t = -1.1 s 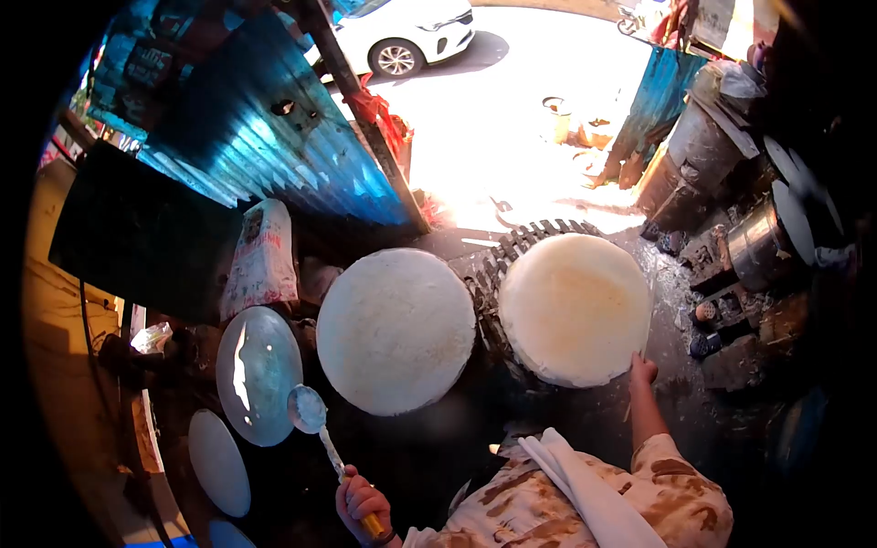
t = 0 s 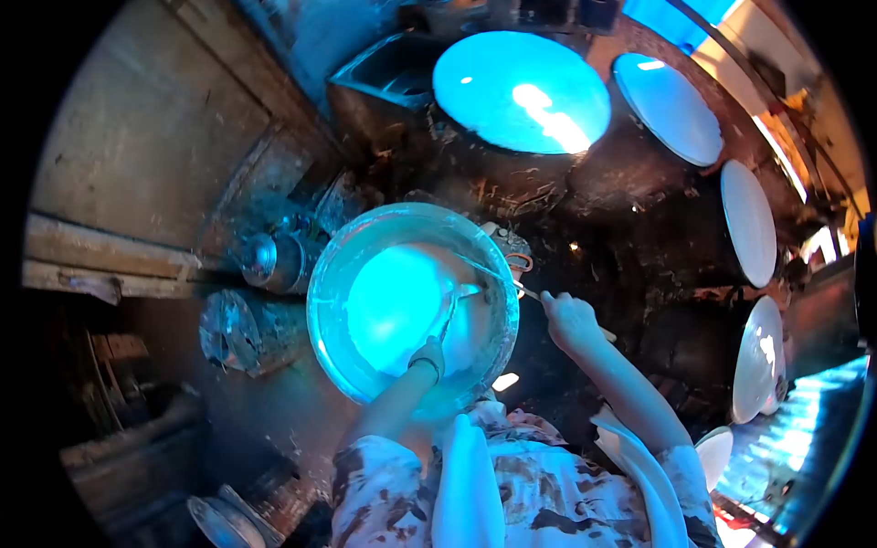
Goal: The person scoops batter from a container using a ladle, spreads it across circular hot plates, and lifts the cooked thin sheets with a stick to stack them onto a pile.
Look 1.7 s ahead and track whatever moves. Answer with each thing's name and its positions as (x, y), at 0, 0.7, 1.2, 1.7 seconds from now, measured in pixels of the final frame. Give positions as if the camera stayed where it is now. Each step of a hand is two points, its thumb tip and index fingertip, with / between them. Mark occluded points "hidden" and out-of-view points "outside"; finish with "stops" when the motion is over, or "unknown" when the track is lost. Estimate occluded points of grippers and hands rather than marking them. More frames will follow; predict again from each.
metal ladle with yellow handle: (449, 312) (460, 345) (288, 403) (505, 300)
long thin wooden stick: (521, 288) (522, 348) (470, 311) (574, 304)
left hand: (435, 351)/(429, 347) (464, 385)/(470, 377) (349, 469)/(351, 451) (480, 369)/(502, 357)
right hand: (553, 313)/(549, 303) (574, 382)/(566, 376) (579, 392)/(575, 380) (600, 370)/(603, 350)

